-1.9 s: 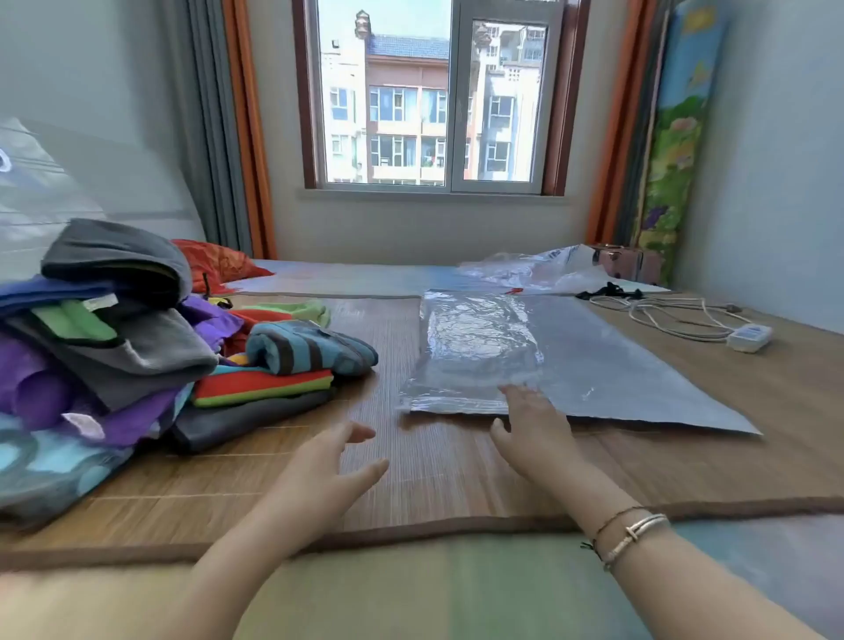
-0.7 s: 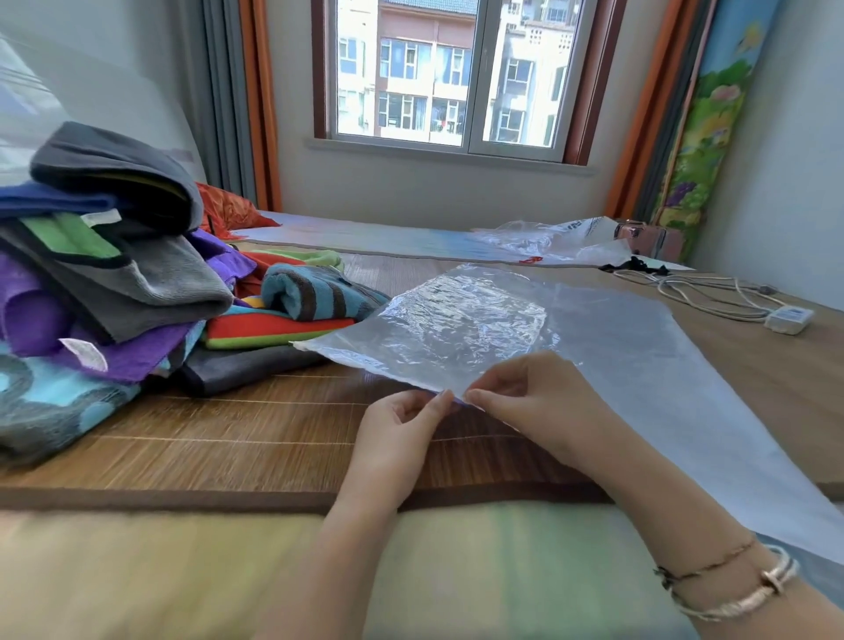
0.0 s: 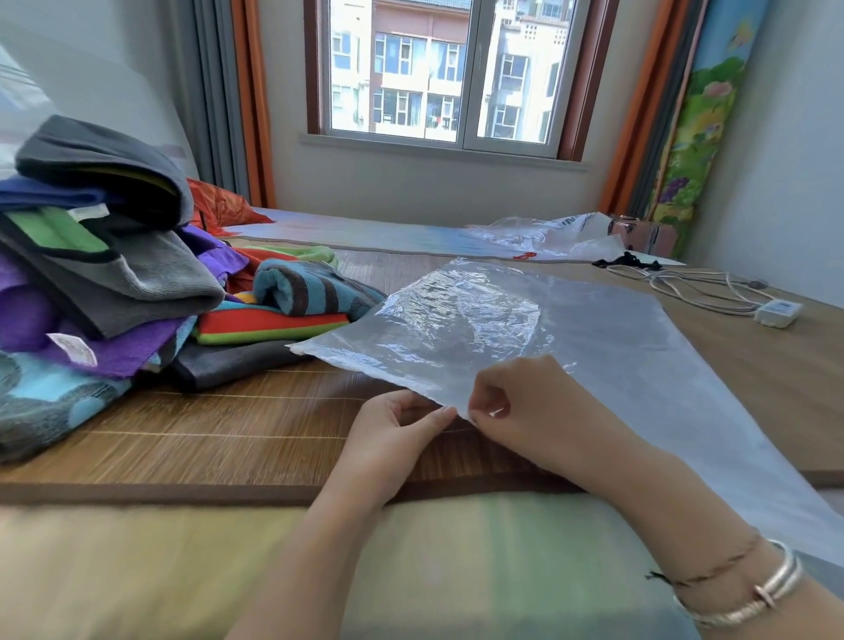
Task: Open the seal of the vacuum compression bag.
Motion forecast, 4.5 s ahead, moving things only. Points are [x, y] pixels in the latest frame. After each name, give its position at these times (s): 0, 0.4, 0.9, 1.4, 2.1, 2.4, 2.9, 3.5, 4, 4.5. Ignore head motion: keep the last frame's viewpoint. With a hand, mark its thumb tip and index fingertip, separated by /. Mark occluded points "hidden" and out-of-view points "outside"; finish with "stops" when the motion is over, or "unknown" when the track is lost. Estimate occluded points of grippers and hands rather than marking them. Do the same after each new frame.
clear vacuum compression bag: [558, 350] [560, 350] [556, 353] [577, 335] [532, 334] [533, 346] [531, 336] [528, 295] [513, 311] [512, 304]
left hand: [454, 409]/[461, 409] [454, 402]/[457, 414] [473, 396]/[469, 392] [444, 400]/[432, 423] [437, 404]/[415, 380] [559, 385]/[568, 397] [534, 408]/[512, 436] [510, 418]/[486, 420] [530, 408]/[441, 358] [557, 378]/[521, 371]
right hand: [475, 404]/[472, 415] [475, 403]/[472, 411] [458, 404]/[463, 389] [522, 350]/[520, 355] [530, 271]/[532, 278] [508, 318]/[544, 352] [574, 323]/[580, 359] [639, 204]/[615, 225] [623, 322]/[639, 227] [601, 308]/[607, 222]

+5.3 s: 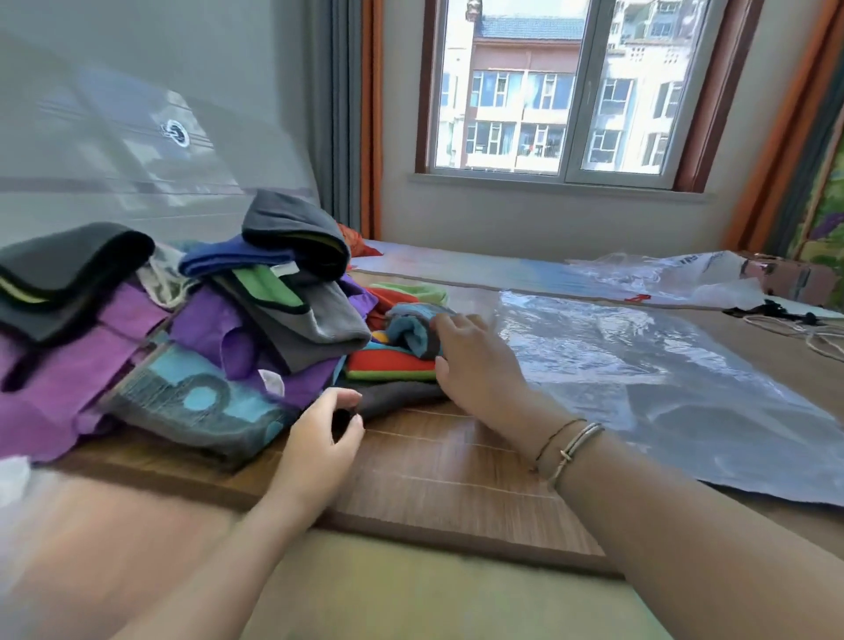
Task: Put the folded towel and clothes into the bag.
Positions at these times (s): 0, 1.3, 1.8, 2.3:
blue and brown striped towel: [415, 330] [489, 454] [595, 491] [699, 489]
left hand: [361, 419]/[365, 400] [570, 362]/[550, 329] [629, 392]/[624, 355] [646, 347]/[630, 336]
right hand: [438, 348]/[433, 316] [574, 275]/[545, 315] [664, 350]/[633, 316] [754, 407]/[711, 383]

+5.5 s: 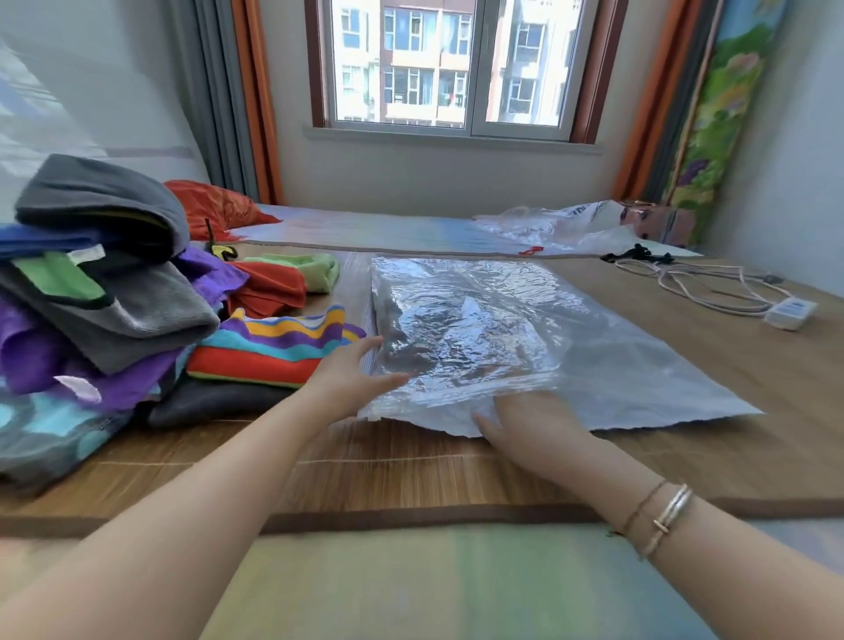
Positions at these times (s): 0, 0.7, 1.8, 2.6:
rainbow striped towel: [273, 348] [273, 348] [301, 408] [384, 317]
left hand: [408, 373]/[385, 330] [273, 400]/[271, 350] [305, 397]/[292, 390] [388, 382]/[385, 289]
right hand: [475, 414]/[482, 394] [326, 373]/[339, 328] [339, 361]/[337, 367] [418, 285]/[403, 290]

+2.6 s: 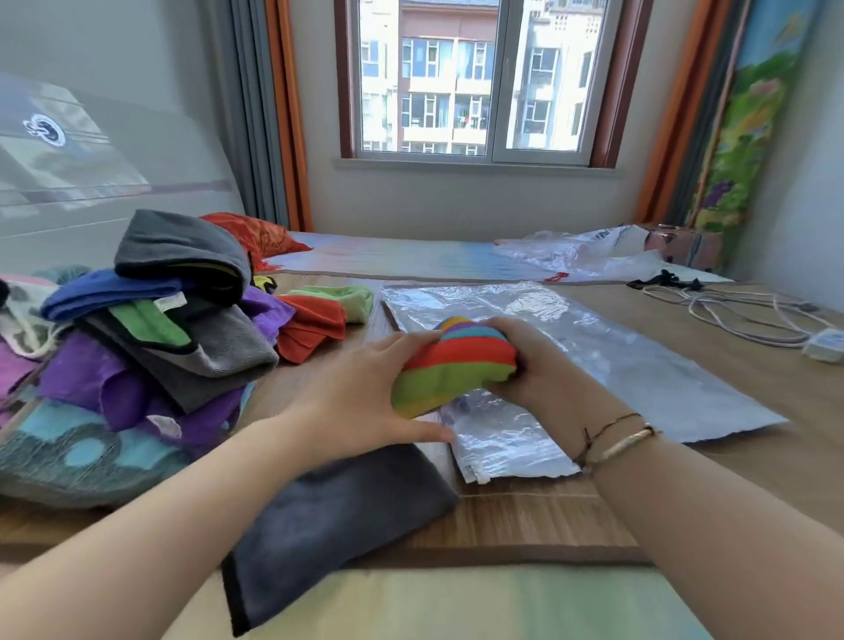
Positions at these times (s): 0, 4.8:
clear vacuum compression bag: [574, 354] [555, 381]
left hand: [456, 426]/[447, 336] [472, 370]/[424, 384]

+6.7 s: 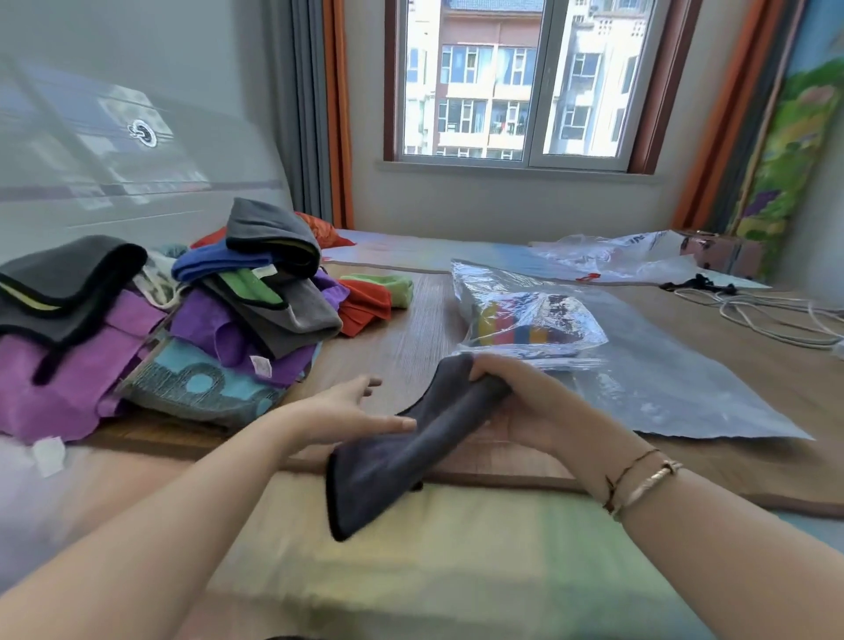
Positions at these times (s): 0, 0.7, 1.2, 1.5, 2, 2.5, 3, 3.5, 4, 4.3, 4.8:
clear vacuum compression bag: [600, 346] [600, 346] [615, 333] [620, 334] [607, 340] [608, 342] [609, 366] [602, 373] [594, 373] [596, 367] [651, 361]
dark gray cloth with black trim: [415, 442] [645, 427] [664, 419] [623, 409] [625, 369] [630, 365] [604, 378] [636, 363] [629, 355] [629, 355] hidden
left hand: [420, 422]/[387, 379] [602, 364]/[594, 347] [578, 345]/[586, 333] [583, 321]/[584, 311] [584, 302]/[586, 295] [584, 309]/[584, 313] [578, 317]/[563, 323] [578, 284]/[560, 300] [576, 293]/[560, 304] [573, 359]/[558, 339] [290, 353]/[281, 327]
right hand: [459, 381]/[451, 382] [665, 393]/[652, 384] [647, 429]/[640, 414] [607, 396]/[597, 374] [616, 364]/[615, 343] [597, 365]/[604, 354] [598, 396]/[604, 386] [623, 387]/[615, 364] [606, 388]/[615, 361] [590, 409]/[595, 413] [339, 338]/[342, 346]

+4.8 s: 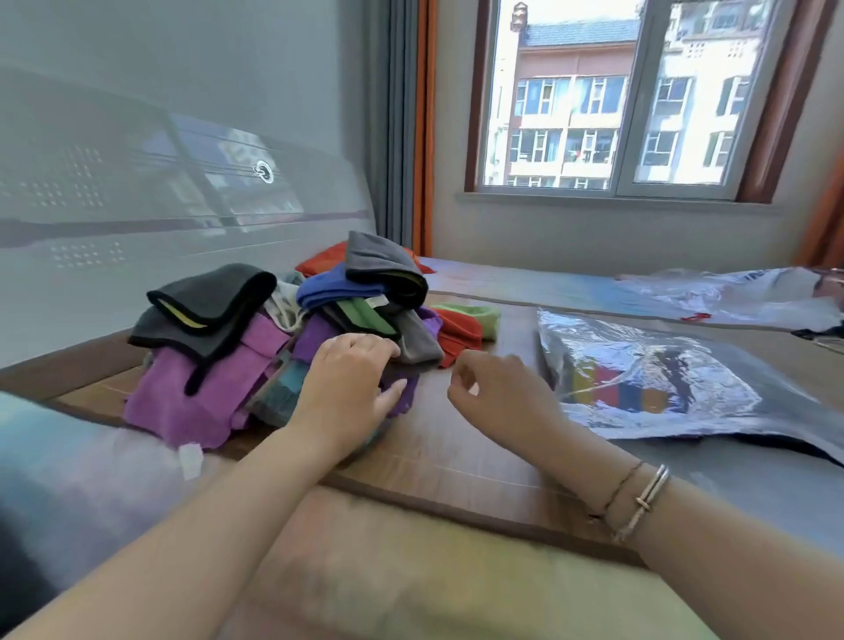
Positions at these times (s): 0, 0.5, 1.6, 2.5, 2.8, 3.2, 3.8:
clear vacuum compression bag: [686, 380] [686, 380] [686, 380] [686, 380] [686, 380] [686, 380] [796, 425]
gray cloth with yellow lining: [385, 267] [380, 258] [586, 375] [695, 493] outside outside [784, 402]
left hand: [403, 385]/[395, 358] [344, 342]/[340, 300] [569, 348]/[530, 291] [729, 352]/[669, 348] [789, 416]/[742, 404] [663, 423]/[735, 423] [699, 390]/[784, 331]
right hand: [455, 374]/[455, 382] [405, 287]/[432, 264] [647, 339]/[678, 354] [727, 362]/[714, 379] [839, 498]/[774, 496] outside/[820, 528] [834, 400]/[802, 390]

